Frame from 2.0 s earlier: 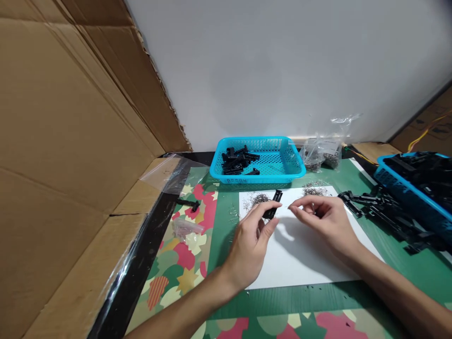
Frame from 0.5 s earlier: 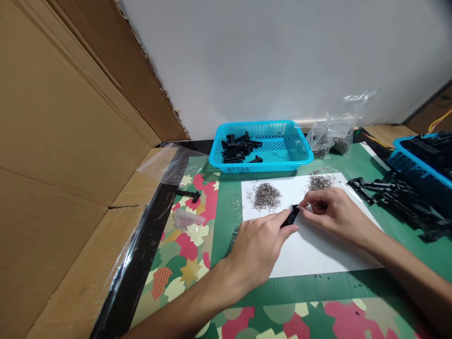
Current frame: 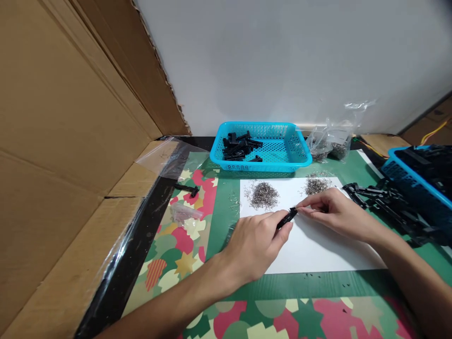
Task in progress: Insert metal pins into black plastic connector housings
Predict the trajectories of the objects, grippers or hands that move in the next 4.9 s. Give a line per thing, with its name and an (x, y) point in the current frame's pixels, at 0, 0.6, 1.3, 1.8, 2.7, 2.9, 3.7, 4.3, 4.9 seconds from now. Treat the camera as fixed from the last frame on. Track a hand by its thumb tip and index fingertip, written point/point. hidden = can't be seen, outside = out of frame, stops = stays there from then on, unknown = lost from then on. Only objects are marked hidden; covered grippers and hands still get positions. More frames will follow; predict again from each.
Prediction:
black plastic connector housing: (287, 218) (296, 227) (300, 229) (297, 227) (260, 184) (261, 186) stops
thin metal pin-setting tool: hidden (318, 213) (310, 219) (309, 220) hidden hidden hidden hidden hidden
left hand: (290, 224)/(290, 216) (296, 237)/(295, 227) (297, 239)/(295, 227) (296, 236)/(297, 226) (264, 194)/(272, 196) (267, 196)/(274, 195) (271, 198)/(280, 198) (272, 197)/(279, 202) (273, 199)/(280, 204)
right hand: (298, 211)/(296, 216) (337, 187)/(307, 217) (311, 186)/(321, 225) (309, 185)/(317, 226) (277, 204)/(279, 206) (280, 203)/(280, 208) (285, 205)/(287, 208) stops

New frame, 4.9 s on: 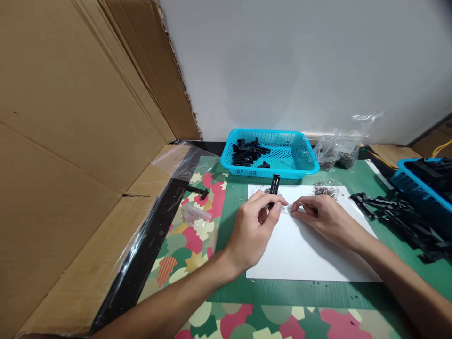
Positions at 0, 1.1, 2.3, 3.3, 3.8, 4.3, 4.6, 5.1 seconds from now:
black plastic connector housing: (273, 190) (275, 191) (279, 192) (282, 200) (290, 201) (291, 198) (294, 200) (294, 202)
left hand: (282, 203)/(289, 207) (287, 206)/(287, 214) (285, 205)/(289, 212) (286, 200)/(280, 207) (289, 205)/(283, 194) (286, 203)/(290, 192) (287, 205)/(292, 193) (288, 208)/(294, 195)
right hand: (293, 210)/(293, 215) (291, 208)/(289, 213) (299, 213)/(298, 215) (296, 209)/(295, 213) (300, 216)/(295, 219) (304, 214)/(297, 219) (305, 220)/(295, 226) (302, 218)/(295, 221)

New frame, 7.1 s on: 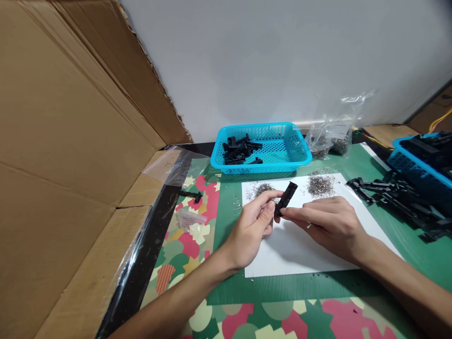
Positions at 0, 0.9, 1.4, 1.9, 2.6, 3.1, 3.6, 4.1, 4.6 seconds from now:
black plastic connector housing: (285, 200) (290, 202) (292, 209) (284, 206) (274, 191) (282, 200) (280, 198) (281, 200) (282, 195)
left hand: (279, 201)/(287, 197) (284, 215)/(285, 201) (281, 217)/(284, 208) (280, 215)/(276, 207) (281, 203)/(277, 199) (287, 208)/(288, 214) (283, 205)/(283, 214) (285, 208)/(287, 214) (277, 199)/(283, 199)
right hand: (296, 212)/(284, 216) (297, 206)/(290, 209) (308, 196)/(299, 206) (301, 190)/(304, 195) (300, 192)/(299, 196) (291, 206)/(288, 210) (294, 201)/(288, 200) (293, 205)/(289, 210) (300, 207)/(294, 211)

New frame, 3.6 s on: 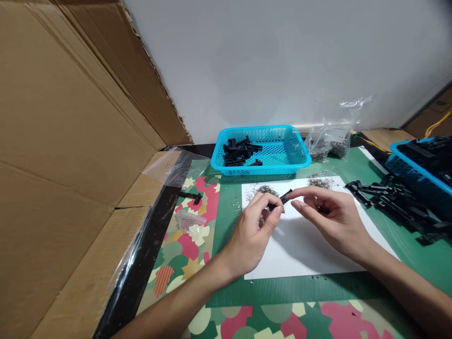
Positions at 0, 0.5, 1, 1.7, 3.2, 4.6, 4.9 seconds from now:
black plastic connector housing: (280, 200) (281, 201) (282, 197) (286, 194) (291, 206) (296, 236) (296, 234)
left hand: (283, 207)/(283, 216) (285, 210)/(287, 216) (277, 201)/(282, 201) (285, 208)/(286, 194) (282, 206)/(295, 204) (294, 241)/(297, 236) (293, 239)/(296, 236)
right hand: (294, 203)/(288, 202) (293, 207)/(289, 212) (299, 209)/(293, 213) (303, 215)/(293, 222) (302, 210)/(291, 216) (296, 198)/(307, 232) (298, 197)/(305, 233)

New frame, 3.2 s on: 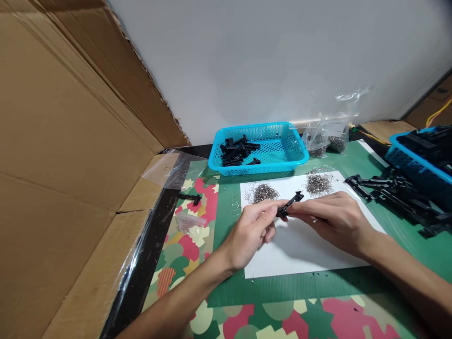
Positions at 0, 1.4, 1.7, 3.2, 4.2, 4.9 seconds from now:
black plastic connector housing: (289, 204) (296, 234) (296, 232) hidden hidden hidden
black plastic connector housing: hidden hidden hidden hidden (260, 115) (266, 210)
left hand: (279, 205)/(294, 202) (293, 239)/(296, 234) (292, 237)/(296, 234) (387, 155)/(391, 144) (259, 101)/(257, 107) (276, 188)/(275, 194)
right hand: (300, 208)/(290, 214) (293, 196)/(306, 229) (295, 195)/(304, 230) (285, 190)/(282, 182) (324, 170)/(306, 203) (287, 198)/(286, 198)

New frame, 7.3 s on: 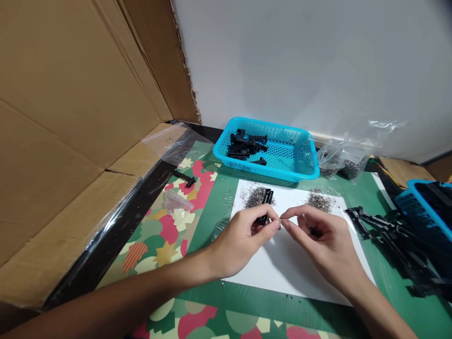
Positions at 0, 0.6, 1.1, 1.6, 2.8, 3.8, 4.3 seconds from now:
black plastic connector housing: (266, 206) (276, 210) (285, 213) (284, 217) (281, 227) (292, 248) (289, 250)
thin metal pin-setting tool: hidden hidden hidden hidden (300, 253) (300, 240) (292, 244)
left hand: (283, 222)/(279, 233) (285, 234)/(279, 195) (284, 229)/(301, 213) (280, 224)/(298, 216) (275, 211)/(276, 237) (281, 250)/(277, 247) (284, 254)/(281, 250)
right hand: (285, 221)/(282, 224) (296, 230)/(292, 232) (289, 233)/(285, 240) (290, 234)/(288, 245) (296, 232)/(283, 237) (318, 213)/(294, 243) (290, 215)/(295, 247)

